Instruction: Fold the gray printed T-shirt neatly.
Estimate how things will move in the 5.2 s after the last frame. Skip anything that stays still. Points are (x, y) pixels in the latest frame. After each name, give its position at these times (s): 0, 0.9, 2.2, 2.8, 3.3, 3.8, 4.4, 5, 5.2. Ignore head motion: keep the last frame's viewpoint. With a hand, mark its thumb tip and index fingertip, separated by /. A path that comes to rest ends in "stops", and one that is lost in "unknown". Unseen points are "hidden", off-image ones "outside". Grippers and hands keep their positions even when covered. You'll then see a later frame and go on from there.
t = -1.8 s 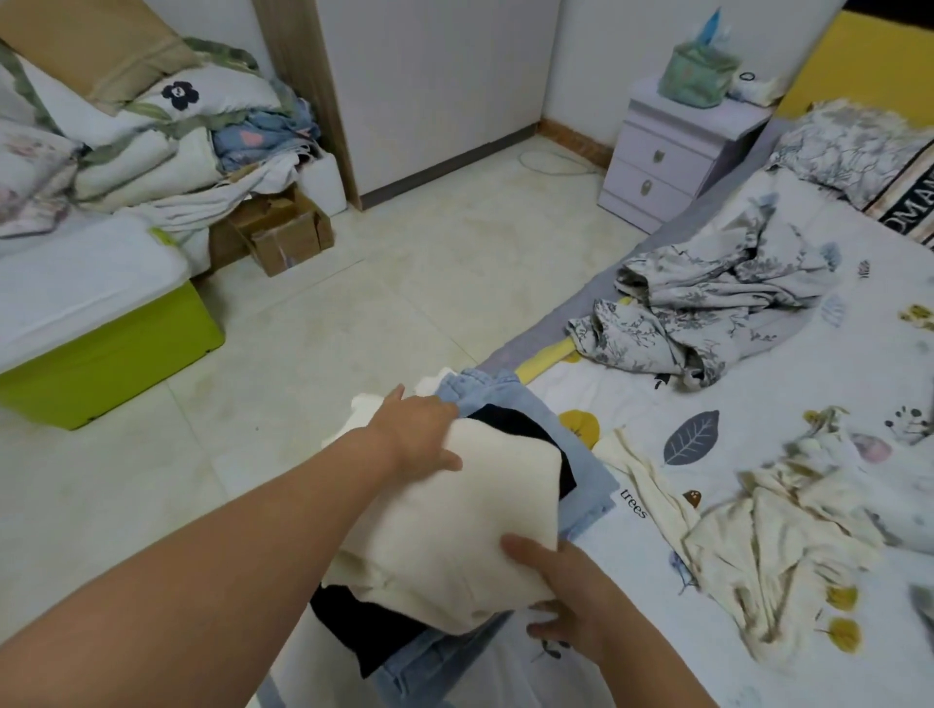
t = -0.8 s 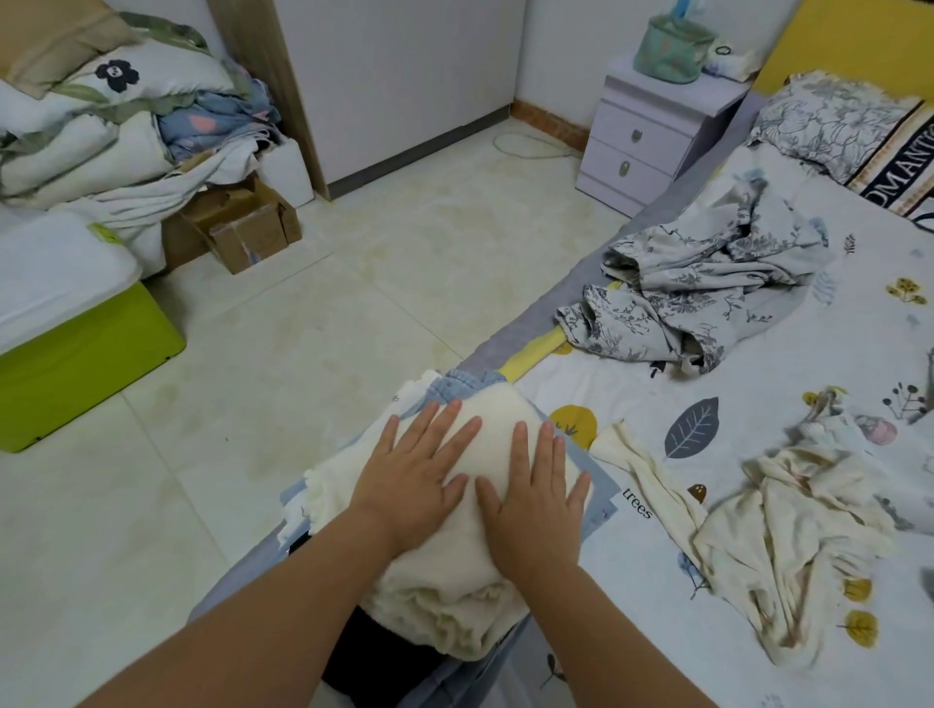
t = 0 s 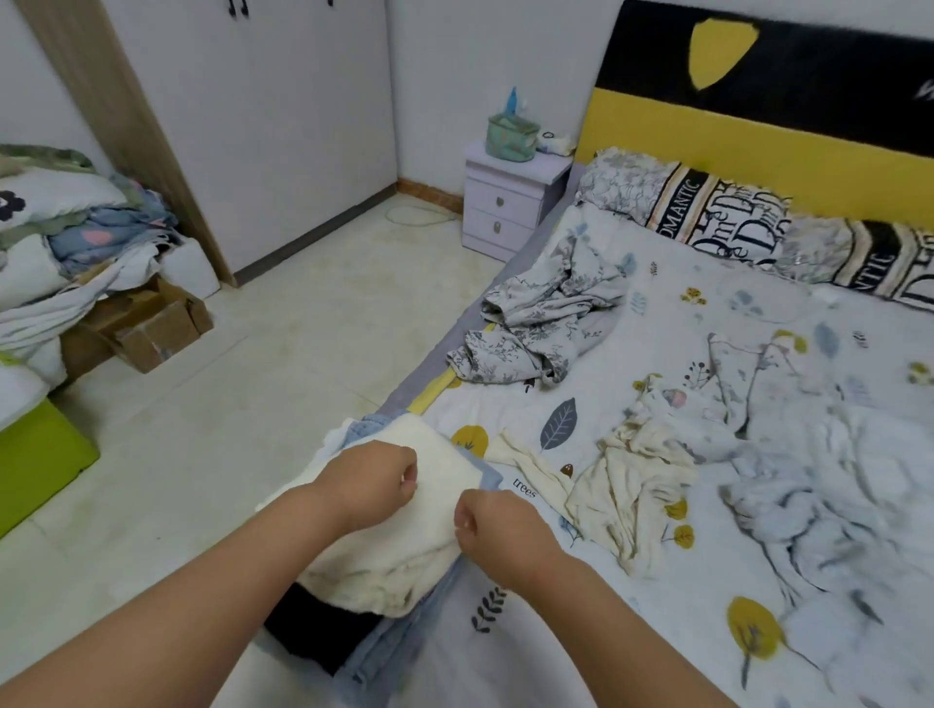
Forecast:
gray printed T-shirt: (810, 523) (810, 523) (798, 555) outside outside hidden outside outside outside
left hand: (413, 464)/(411, 468) outside (760, 544)/(757, 526) outside outside unknown
right hand: (464, 515)/(457, 512) outside (836, 597)/(821, 585) outside unknown

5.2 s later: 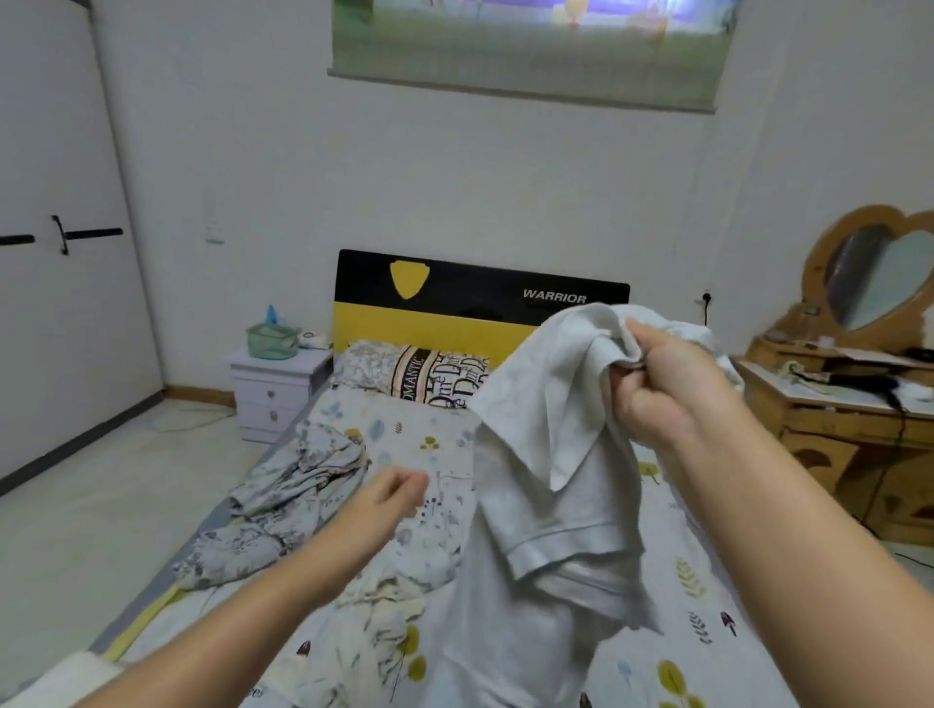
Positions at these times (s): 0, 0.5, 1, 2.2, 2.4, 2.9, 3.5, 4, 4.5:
gray printed T-shirt: (547, 511) (545, 525) (603, 606) (615, 589) (612, 609) outside outside outside outside
left hand: (426, 473)/(433, 486) (517, 372)/(517, 386) (557, 469)/(562, 477) (435, 400)/(423, 434) (420, 407)/(402, 444) (360, 434)/(316, 443) (447, 535)/(428, 551) (460, 622)/(453, 638) (464, 641)/(459, 609)
right hand: (611, 321)/(595, 320) (682, 494)/(665, 496) (584, 442)/(593, 451) (746, 451)/(754, 474) (750, 444)/(759, 479) (874, 527)/(914, 577) (717, 581)/(753, 621) (631, 644)/(642, 665) (571, 654)/(586, 624)

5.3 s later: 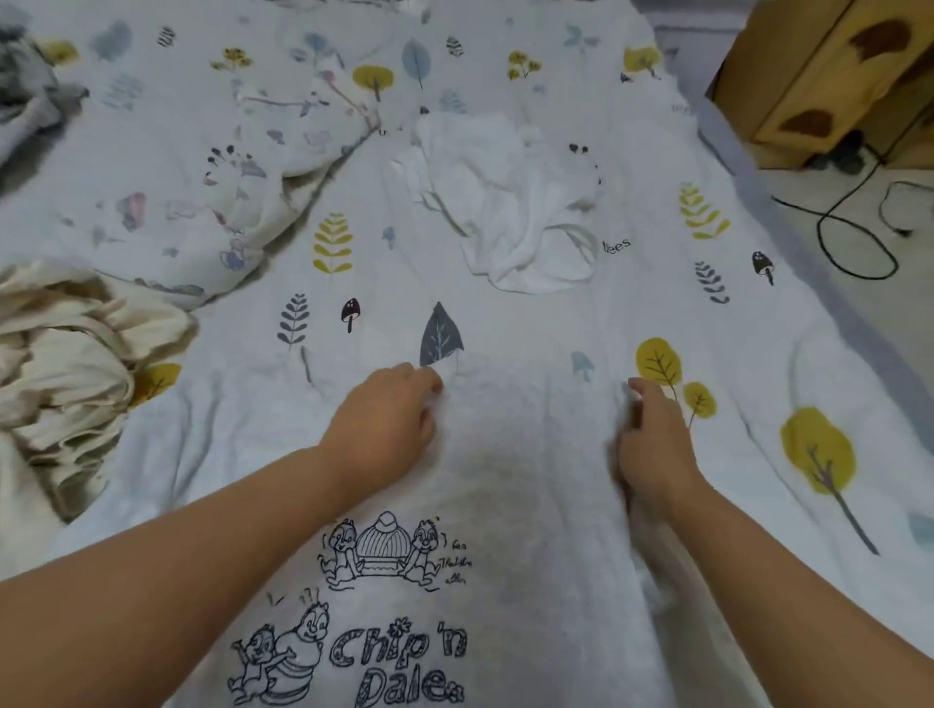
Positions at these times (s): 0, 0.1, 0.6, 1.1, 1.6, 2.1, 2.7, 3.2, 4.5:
gray printed T-shirt: (409, 562) (410, 561) (422, 568) (383, 567) (372, 578) (394, 578) (395, 580) (384, 587) (418, 595)
left hand: (424, 398)/(439, 377) (475, 390)/(489, 367) (532, 364)/(535, 386) (467, 398)/(487, 359) (457, 404)/(441, 371) (439, 473)/(421, 402) (387, 532)/(379, 464) (114, 449)/(114, 417) (231, 401)/(246, 382)
right hand: (625, 429)/(623, 385) (597, 431)/(589, 384) (550, 486)/(540, 471) (494, 592)/(483, 554) (466, 657)/(470, 641) (563, 452)/(568, 481) (482, 403)/(503, 361) (339, 487)/(354, 429) (339, 581)/(328, 564)

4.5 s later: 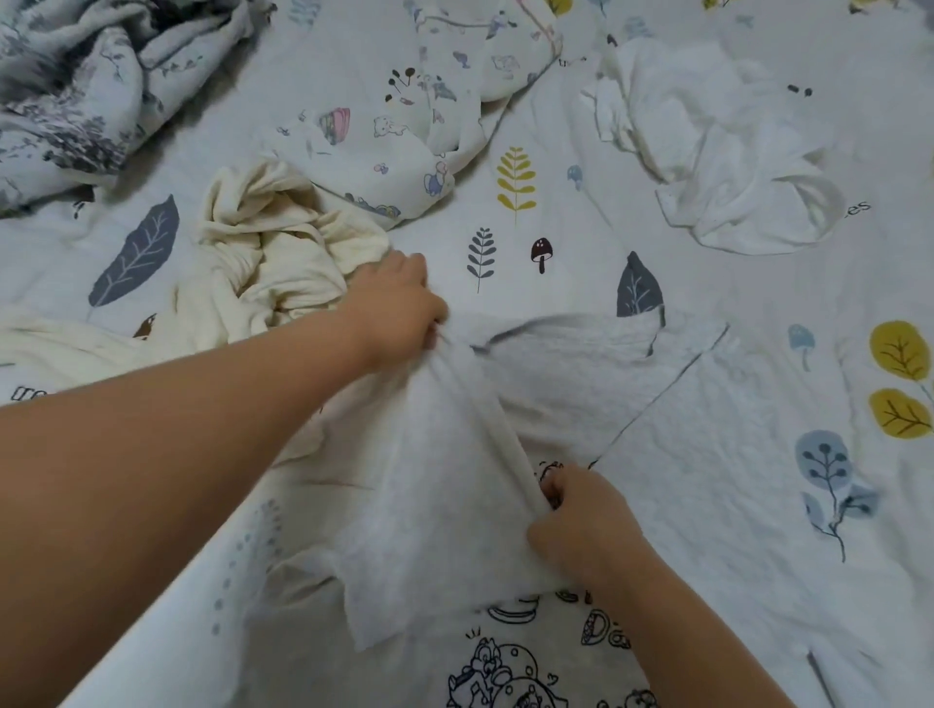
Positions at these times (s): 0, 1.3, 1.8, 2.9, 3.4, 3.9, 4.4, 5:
gray printed T-shirt: (533, 547) (561, 541) (541, 563) (541, 563) (513, 560) (551, 555) (578, 482) (552, 488)
left hand: (431, 326)/(439, 310) (446, 289)/(431, 307) (504, 400)/(486, 336) outside outside (178, 632)/(188, 591) (324, 217)/(336, 237) (486, 306)/(480, 299)
right hand: (542, 521)/(527, 502) (697, 348)/(715, 349) (617, 408)/(673, 365) unknown

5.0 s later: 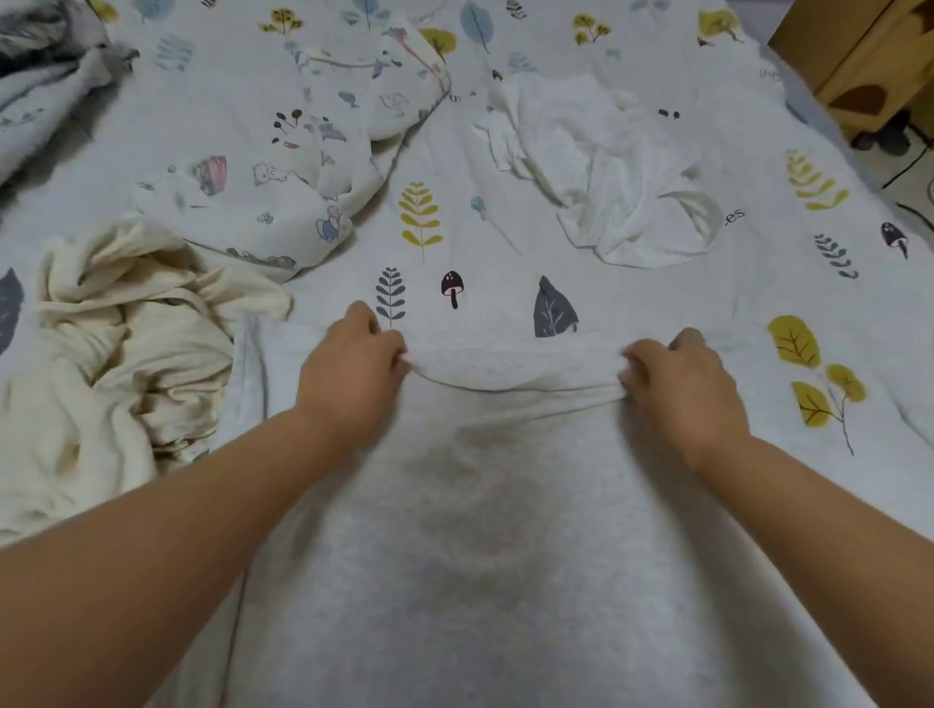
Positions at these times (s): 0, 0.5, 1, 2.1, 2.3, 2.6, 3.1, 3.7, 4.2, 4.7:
gray printed T-shirt: (504, 526) (519, 521) (519, 521) (503, 518) (457, 519) (434, 524) (384, 510) (374, 498) (356, 524) (434, 536)
left hand: (401, 352)/(394, 345) (493, 417)/(475, 352) (553, 464)/(527, 406) (834, 393)/(758, 424) (700, 522)/(689, 359) (562, 426)/(601, 383) (332, 364)/(287, 385) (310, 472)/(290, 431) (192, 659)/outside outside/(395, 592)
right hand: (631, 366)/(632, 346) (548, 400)/(582, 329) (618, 466)/(637, 434) (693, 664)/(699, 615) (579, 623)/(547, 643) (463, 613)/(450, 692) (339, 667)/(336, 643) (352, 556)/(370, 487) (463, 532)/(510, 467) (542, 581)/(557, 529)

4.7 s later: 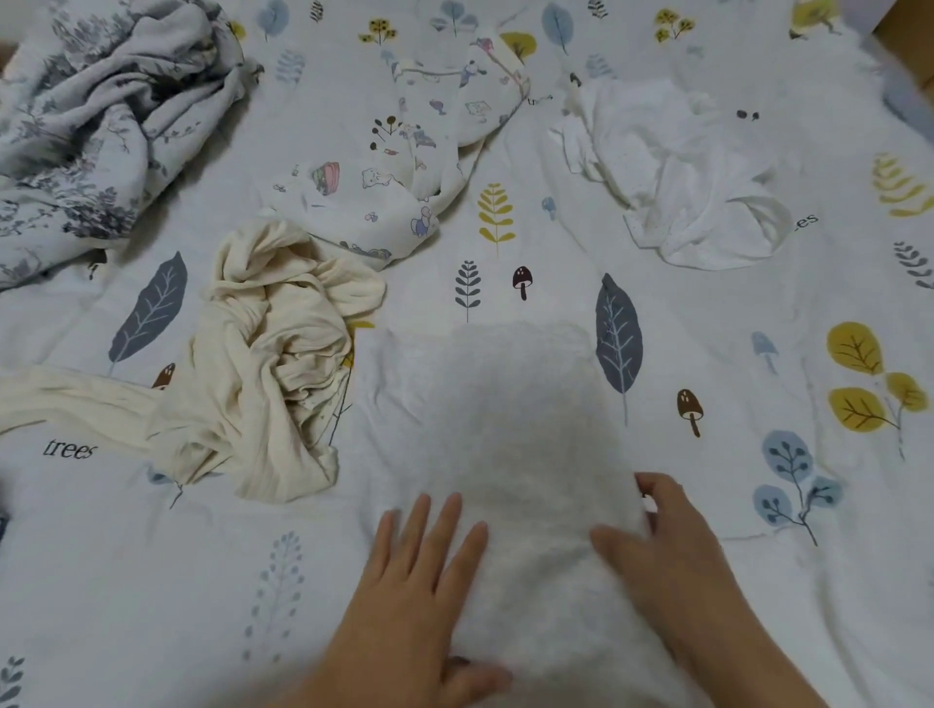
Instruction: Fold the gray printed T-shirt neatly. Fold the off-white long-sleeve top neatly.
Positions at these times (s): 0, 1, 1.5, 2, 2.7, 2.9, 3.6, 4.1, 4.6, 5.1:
gray printed T-shirt: (496, 489) (528, 400) (507, 406) (512, 408) (360, 447) hidden hidden outside outside outside
left hand: (491, 622)/(465, 526) (502, 335)/(496, 282) (513, 394)/(497, 331) (468, 398)/(448, 388) (61, 544)/(110, 378) unknown
right hand: (587, 530)/(603, 489) (583, 358)/(608, 302) (536, 392)/(552, 336) (571, 412)/(576, 403) (600, 407)/(599, 331) unknown

